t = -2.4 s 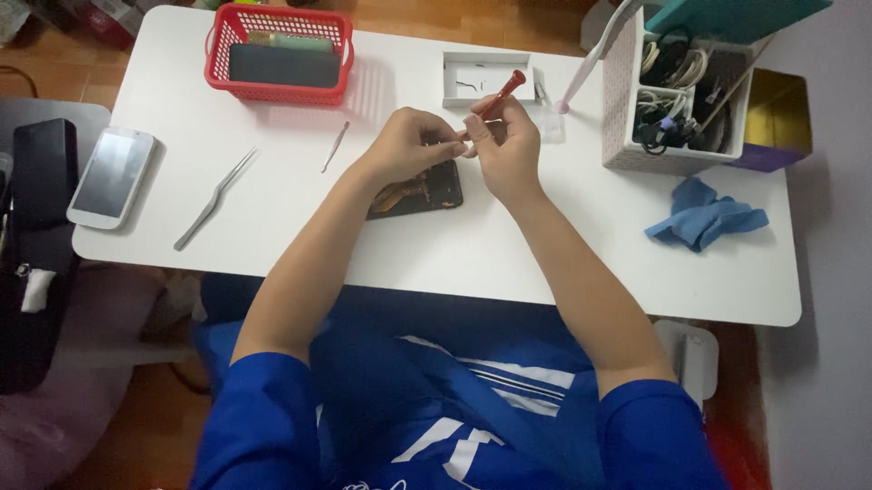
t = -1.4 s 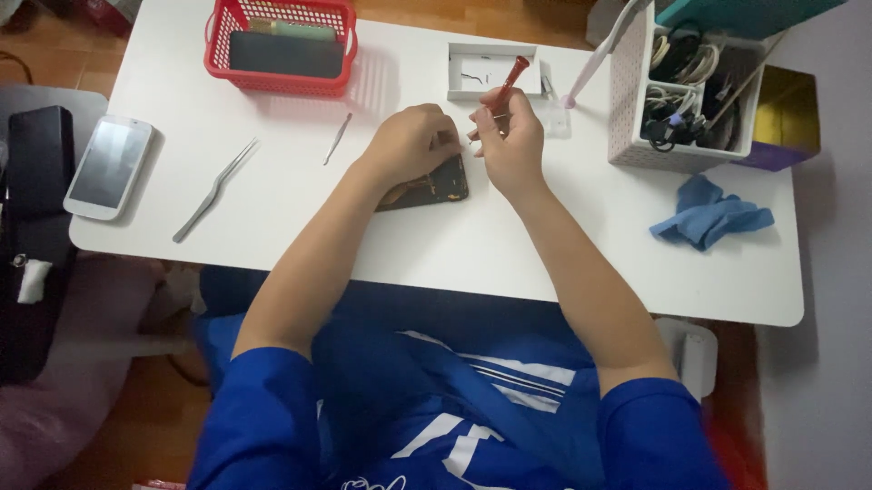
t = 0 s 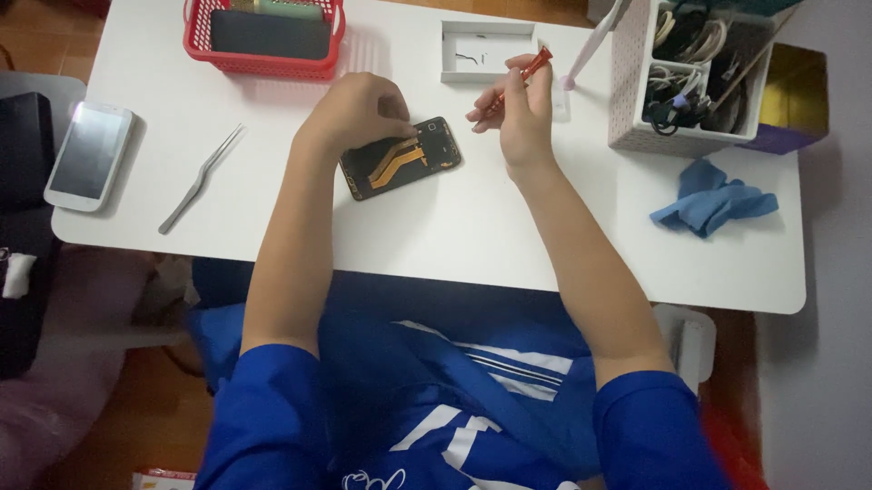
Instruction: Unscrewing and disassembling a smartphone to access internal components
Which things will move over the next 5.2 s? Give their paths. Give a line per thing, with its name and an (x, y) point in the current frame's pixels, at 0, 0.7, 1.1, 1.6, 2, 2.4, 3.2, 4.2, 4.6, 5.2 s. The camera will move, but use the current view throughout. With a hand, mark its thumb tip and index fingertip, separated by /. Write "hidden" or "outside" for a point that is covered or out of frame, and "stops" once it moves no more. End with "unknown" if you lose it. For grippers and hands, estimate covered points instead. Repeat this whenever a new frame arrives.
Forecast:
red precision screwdriver: (512, 87) (531, 77) (565, 60) (580, 57) (563, 67) (563, 68) (562, 72) (574, 65) (550, 67) (541, 71)
small clear plastic bag: (559, 106) (538, 106) (527, 105) (536, 108) (522, 121) (521, 119) (518, 119) (517, 133) (517, 138) (506, 123)
left hand: (412, 133)/(402, 128) (418, 129)/(411, 126) (418, 132)/(410, 129) (511, 131)/(517, 105) (488, 127)/(487, 135) (486, 130)/(499, 128) (485, 129)/(500, 109) (474, 135)/(488, 131) (480, 141)/(487, 136) (475, 111)/(480, 109)
right hand: (517, 69)/(507, 69) (543, 56)/(529, 58) (565, 53)/(546, 51) (587, 42)/(568, 38) (566, 51)/(550, 49) (570, 49)/(552, 50) (573, 49)/(554, 50) (583, 44)/(566, 48) (553, 49)/(542, 53) (547, 46)/(534, 56)

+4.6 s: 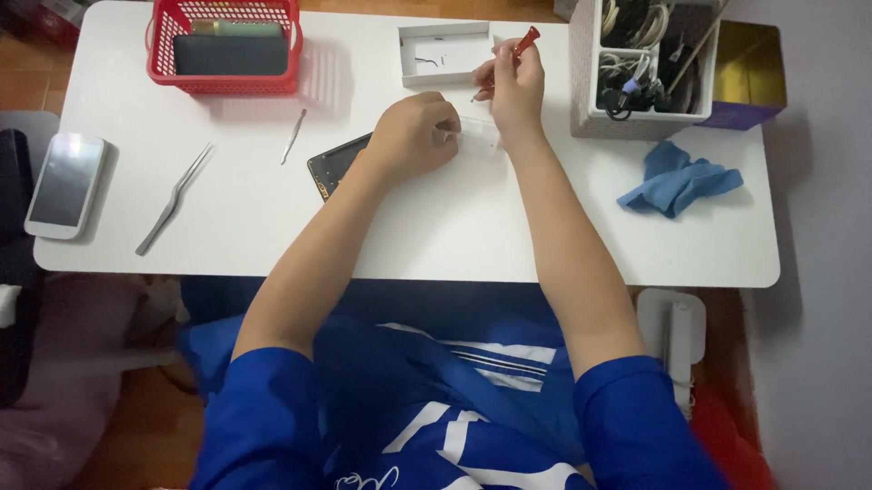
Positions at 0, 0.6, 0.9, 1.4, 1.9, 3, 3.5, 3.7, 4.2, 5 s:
red precision screwdriver: (505, 64) (496, 69) (485, 71) (488, 70) (476, 74) (461, 82) (455, 87) (454, 88) (449, 90) (434, 97)
opened black smartphone with orange flex cable: (342, 163) (342, 163) (342, 163) (342, 163) (369, 160) (376, 147) (373, 139) (373, 138) (371, 137) (369, 144)
small clear plastic bag: (478, 135) (468, 122) (461, 117) (459, 117) (455, 115) hidden hidden hidden hidden hidden
left hand: (445, 141)/(451, 135) (437, 112)/(443, 110) (432, 113)/(433, 117) (430, 115)/(443, 109) (401, 136)/(383, 122) (394, 113)/(402, 112) (385, 103)/(401, 106) (389, 102)/(403, 104) (385, 102)/(403, 105) (398, 112)/(405, 111)
right hand: (506, 46)/(497, 51) (498, 43)/(489, 54) (480, 53)/(476, 64) (488, 52)/(482, 60) (473, 56)/(460, 68) (449, 62)/(445, 75) (445, 76)/(452, 85) (443, 76)/(449, 86) (439, 83)/(446, 91) (426, 93)/(425, 63)

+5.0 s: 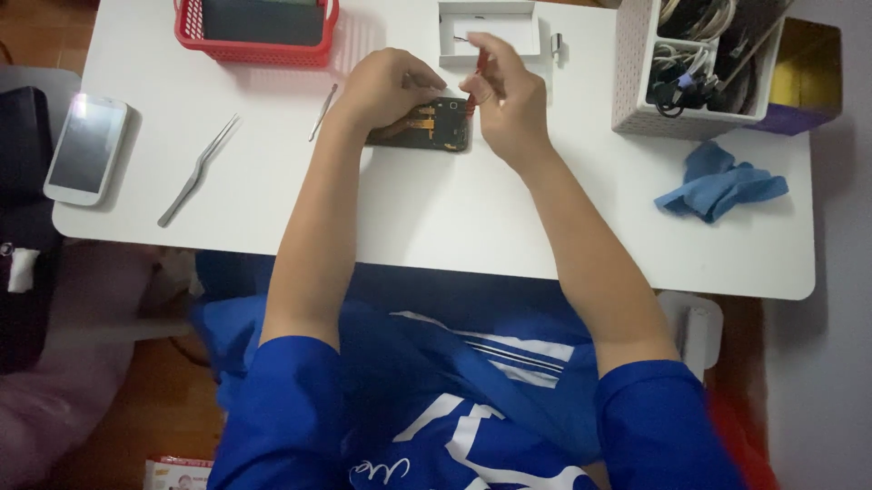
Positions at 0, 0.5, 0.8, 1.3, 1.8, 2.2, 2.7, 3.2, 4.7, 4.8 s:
red precision screwdriver: (477, 79) (476, 85) (476, 87) (476, 90) (489, 84) (483, 84) (485, 84) (494, 77) (498, 76) (502, 72)
right hand: (469, 74)/(470, 41) (482, 70)/(472, 41) (458, 81)/(464, 54) (471, 73)/(472, 42) (490, 61)/(497, 30) (474, 71)/(477, 39) (489, 62)/(491, 30) (500, 59)/(504, 19) (506, 70)/(514, 18) (512, 68)/(519, 15)

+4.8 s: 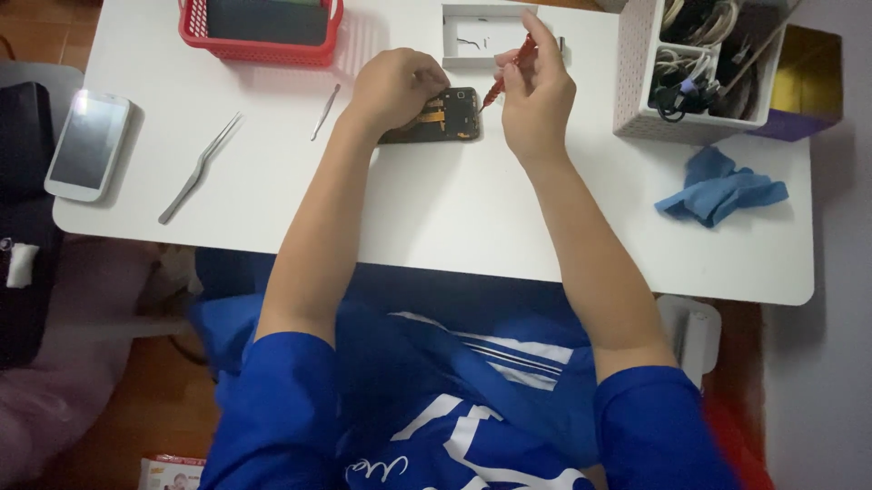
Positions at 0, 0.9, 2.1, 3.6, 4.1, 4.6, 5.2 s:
red precision screwdriver: (507, 73) (554, 54) (567, 49) (497, 83) stops
right hand: (516, 69)/(524, 16) (567, 43)/(584, 9) (585, 32)/(599, 9) (499, 66)/(495, 39) (496, 67)/(490, 41) (501, 65)/(486, 43) (505, 65)/(490, 36)

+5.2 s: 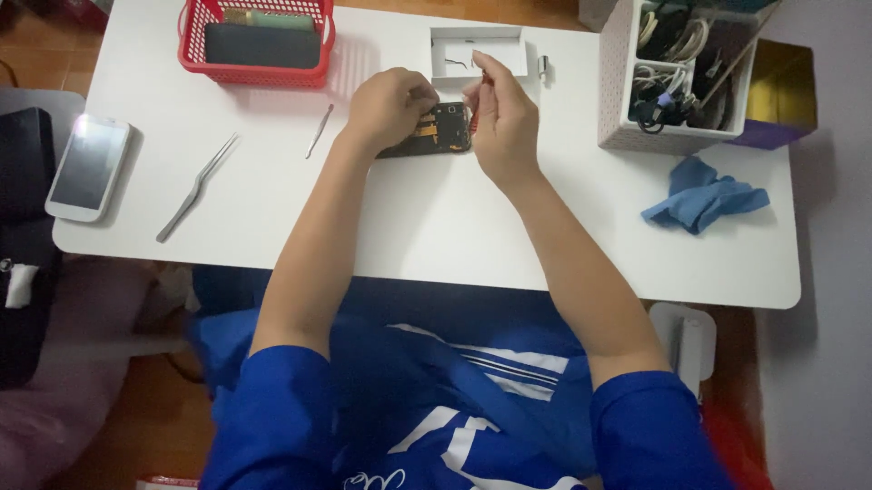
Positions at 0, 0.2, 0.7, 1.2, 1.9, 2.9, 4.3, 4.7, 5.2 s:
red precision screwdriver: (478, 103) (482, 100) (481, 104) (481, 99) (479, 103) (486, 103) (482, 104) (485, 100) (495, 95)
right hand: (488, 86)/(473, 59) (461, 92)/(465, 64) (478, 84)/(477, 63) (493, 79)/(484, 47) (470, 86)/(468, 67) (495, 80)/(485, 54) (492, 84)/(487, 53) (497, 81)/(492, 50) (495, 74)/(505, 48)

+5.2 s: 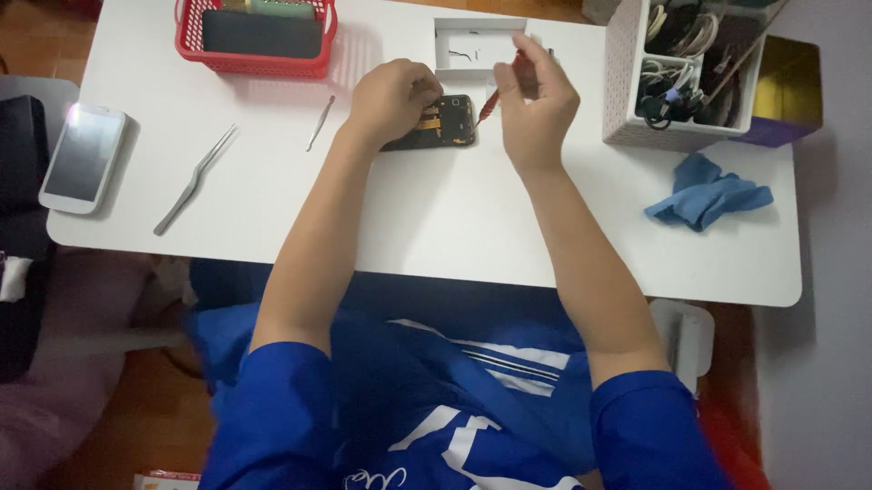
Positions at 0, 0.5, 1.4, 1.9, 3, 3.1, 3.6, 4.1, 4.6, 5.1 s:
red precision screwdriver: (501, 87) (490, 120) (483, 123) (504, 92) (498, 78) (495, 83) (488, 89) (487, 88) (481, 92) (477, 91)
opened black smartphone with orange flex cable: (424, 124) (421, 123) (424, 123) (425, 123) (426, 131) (430, 134) (430, 139) (432, 140) stops
left hand: (425, 92)/(434, 96) (425, 92)/(434, 97) (426, 91)/(435, 95) (426, 90)/(435, 94) (419, 102)/(420, 107) (426, 106)/(426, 111) (426, 109)/(431, 116) (428, 110)/(429, 113) (434, 115)/(439, 124) (439, 116)/(444, 123)
right hand: (501, 65)/(512, 38) (482, 142)/(482, 134) (484, 128)/(486, 131) (506, 96)/(507, 100) (502, 58)/(498, 75) (500, 58)/(495, 77) (492, 63)/(489, 84) (487, 65)/(486, 86) (470, 87)/(479, 90) (474, 81)/(479, 35)

